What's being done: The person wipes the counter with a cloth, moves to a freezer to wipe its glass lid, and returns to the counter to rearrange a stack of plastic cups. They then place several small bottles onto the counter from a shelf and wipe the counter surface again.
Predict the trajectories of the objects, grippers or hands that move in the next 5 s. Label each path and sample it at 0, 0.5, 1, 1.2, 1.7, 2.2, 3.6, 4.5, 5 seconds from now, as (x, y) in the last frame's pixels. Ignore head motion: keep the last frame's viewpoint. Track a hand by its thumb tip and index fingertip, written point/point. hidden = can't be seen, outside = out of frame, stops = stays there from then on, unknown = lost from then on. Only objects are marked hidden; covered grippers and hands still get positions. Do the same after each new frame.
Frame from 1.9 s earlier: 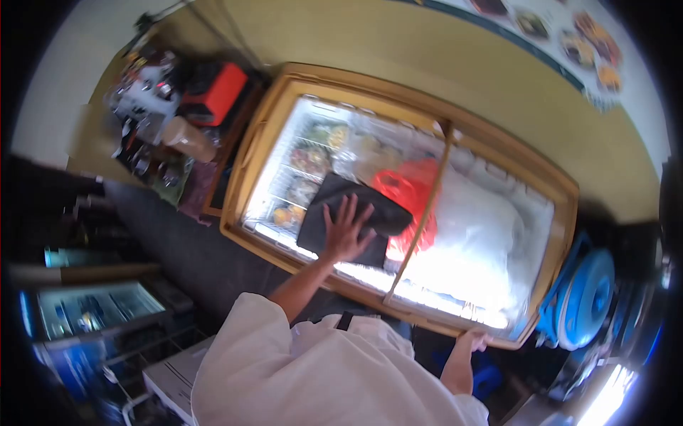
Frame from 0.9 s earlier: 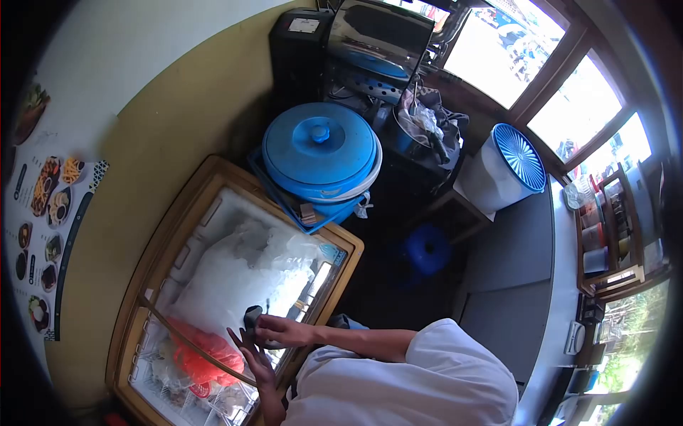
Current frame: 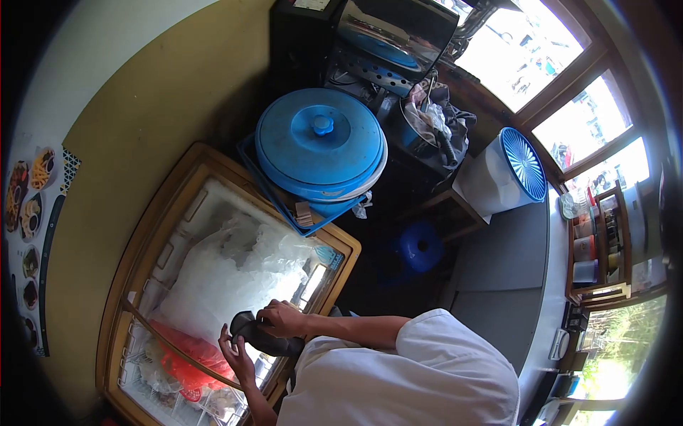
dark gray cloth: (259, 334) (252, 338) (278, 333) (295, 357) (276, 346) (264, 308) (201, 288) (214, 329) (210, 312)
left hand: (239, 336)/(230, 333) (203, 345)/(198, 343) (266, 358)/(235, 334) (271, 356)/(252, 347) (245, 370)/(226, 360) (267, 305)/(238, 299) (275, 416)/(265, 420) (323, 423)/(323, 422) outside
right hand: (262, 328)/(260, 320) (251, 312)/(256, 311) (268, 374)/(261, 366) (279, 360)/(278, 348) (308, 323)/(287, 312) (298, 296)/(286, 282) (185, 293)/(173, 281) (217, 341)/(203, 333) (215, 318)/(203, 304)

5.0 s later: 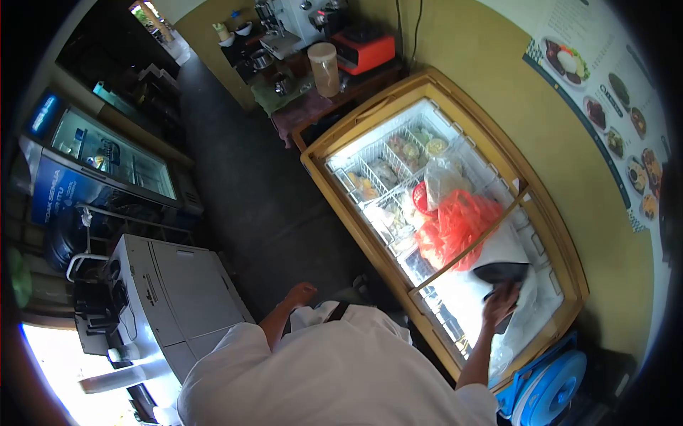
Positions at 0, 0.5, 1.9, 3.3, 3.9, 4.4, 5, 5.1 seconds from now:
dark gray cloth: (502, 283) (491, 283) (466, 344) (491, 289) (510, 243) (516, 270) (477, 338) (480, 340)
left hand: (316, 290)/(313, 289) (325, 263)/(325, 261) (477, 329)/(471, 325) (519, 279)/(529, 263) (535, 253)/(535, 230) (526, 301)/(534, 287) (496, 357)/(491, 353) (489, 353)/(485, 348)
right hand: (498, 288)/(509, 280) (482, 287)/(493, 280) (511, 367)/(503, 371) (494, 382)/(501, 383) (497, 383)/(500, 387) (495, 382)/(499, 385) (484, 360)/(502, 355) (484, 350)/(513, 342)

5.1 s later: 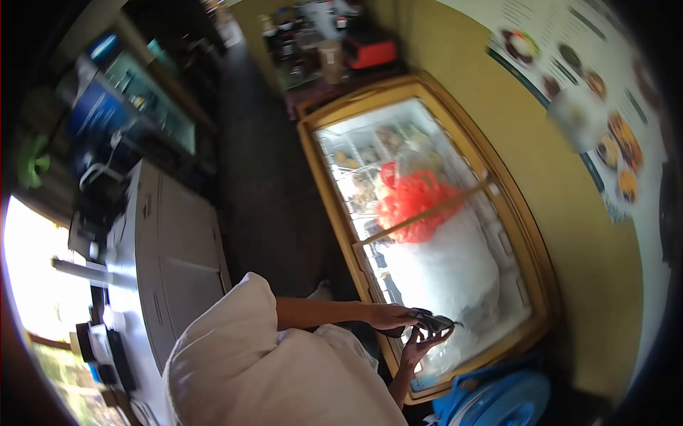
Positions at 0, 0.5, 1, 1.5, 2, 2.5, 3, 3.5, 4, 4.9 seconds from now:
dark gray cloth: (420, 322) (258, 278) (142, 344) (137, 362) stops
tall stack of plastic cups: (83, 273) (83, 273) (83, 273) (83, 273) (81, 273) (89, 278) (92, 250) (81, 241) (89, 246) (81, 237)
short stack of green-printed plastic cups: hidden hidden hidden (53, 269) (60, 266) (64, 269) (68, 238) (59, 219) (52, 204) (74, 199)
left hand: (415, 321)/(416, 320) (232, 289)/(235, 281) (127, 346)/(125, 345) (116, 317)/(110, 322) (103, 268)/(95, 284) (114, 276)/(108, 289) (116, 249)/(110, 261) (100, 236)/(84, 258) (88, 236)/(84, 260) (83, 224)/(78, 244)
right hand: (416, 325)/(453, 327) (260, 286)/(258, 275) (150, 306)/(146, 297) (73, 275)/(63, 252) (68, 275)/(57, 259) (74, 278)/(61, 263) (77, 254)/(66, 237) (76, 233)/(65, 220) (59, 214)/(54, 209) (84, 205)/(78, 190)

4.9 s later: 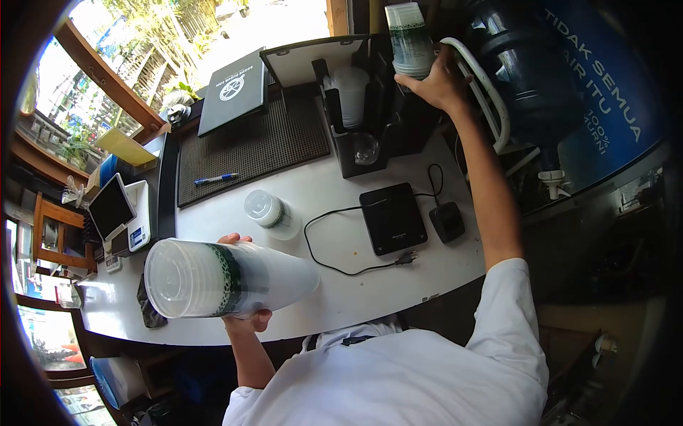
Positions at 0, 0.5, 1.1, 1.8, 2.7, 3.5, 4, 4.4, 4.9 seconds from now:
tall stack of plastic cups: (235, 279) (234, 280) (229, 280) (229, 275) (231, 284) (247, 279) (273, 286) (250, 269) (247, 270)
short stack of green-printed plastic cups: (410, 40) (416, 86) (416, 86) (416, 86) (416, 86) (416, 86) (416, 86) hidden hidden
short stack of green-printed plastic cups: (271, 214) (271, 214) (271, 214) (285, 195) (393, 55) stops
short stack of green-printed plastic cups: hidden hidden hidden hidden hidden (222, 262) (190, 171) (437, 33) (420, 68)
left hand: (273, 317)/(215, 242) (276, 313)/(211, 246) (270, 315)/(204, 249) (260, 315)/(211, 252) (262, 321)/(207, 250) (286, 309)/(245, 241) (287, 296)/(242, 251) (291, 299)/(228, 243) (293, 299)/(228, 245)
right hand: (398, 79)/(437, 43) (400, 63)/(411, 37) (278, 200)/(262, 148) (274, 232)/(301, 173) (383, 37)/(432, 2) (255, 330)/(221, 240) (198, 302)/(231, 113) (403, 55)/(470, 20) (405, 68)/(448, 30)

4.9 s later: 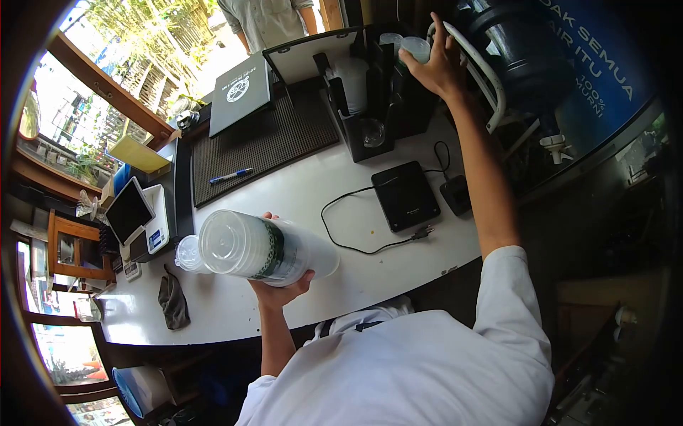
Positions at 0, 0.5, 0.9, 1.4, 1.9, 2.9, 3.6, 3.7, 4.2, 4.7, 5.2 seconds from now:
dark gray cloth: (173, 300) (173, 300) (173, 300) (173, 300) (173, 300) (173, 300) (173, 300) (173, 300) (173, 300) (171, 311) (153, 344)
tall stack of plastic cups: (269, 250) (285, 251) (303, 274) (302, 251) (300, 253) (307, 245) (217, 277) (202, 283) (141, 285) stops
short stack of green-printed plastic cups: hidden (267, 240) (268, 169) outside (378, 20) (384, 38) (384, 38) (384, 38) (384, 38) hidden hidden
stack of clear plastic lids: (191, 253) (191, 253) (191, 253) (191, 253) (191, 253) (191, 253) (181, 262) (176, 268) (158, 284) stops
left hand: (316, 273)/(250, 224) (327, 271)/(289, 226) (330, 275)/(296, 236) (341, 270)/(292, 224) (344, 272)/(286, 225) (319, 291)/(262, 246) (193, 268)/(177, 259) (187, 274)/(171, 265) (166, 292)/(153, 282) (170, 318)/(158, 306) (143, 351)/(141, 344)
right hand: (399, 51)/(434, 13) (294, 298)/(261, 201) (283, 269)/(334, 75) (371, 23)/outside (376, 19)/outside (305, 297)/(299, 226) (211, 314)/(215, 265) (199, 316)/(199, 273) (152, 312)/(141, 278) (149, 312)/(150, 309) (146, 343)/(147, 331)

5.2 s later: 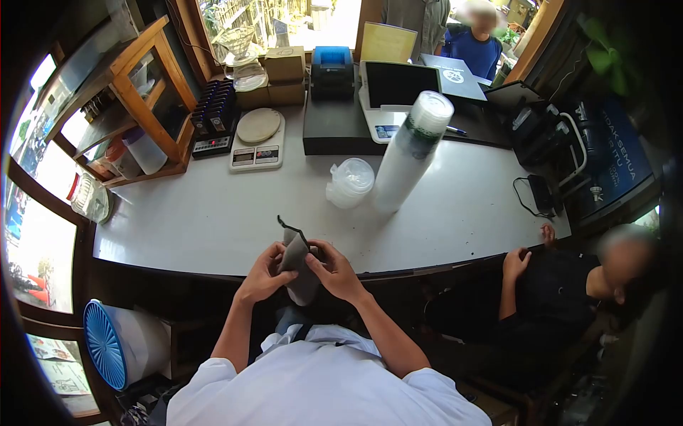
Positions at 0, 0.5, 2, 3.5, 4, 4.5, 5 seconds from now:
dark gray cloth: (300, 266) (222, 228) (193, 202) (239, 222) (246, 226) (148, 232) (162, 222)
left hand: (296, 271)/(291, 258) (177, 212)/(176, 187) (168, 270)/(175, 264) (252, 229)/(239, 200) (182, 239)/(178, 234) (153, 213)/(139, 207) (176, 206)/(163, 193)
right hand: (309, 257)/(311, 239) (228, 213)/(234, 211) (213, 232)/(219, 227) (241, 220)/(239, 206) (229, 234)/(231, 204) (254, 214)/(250, 208) (256, 217)/(254, 210)

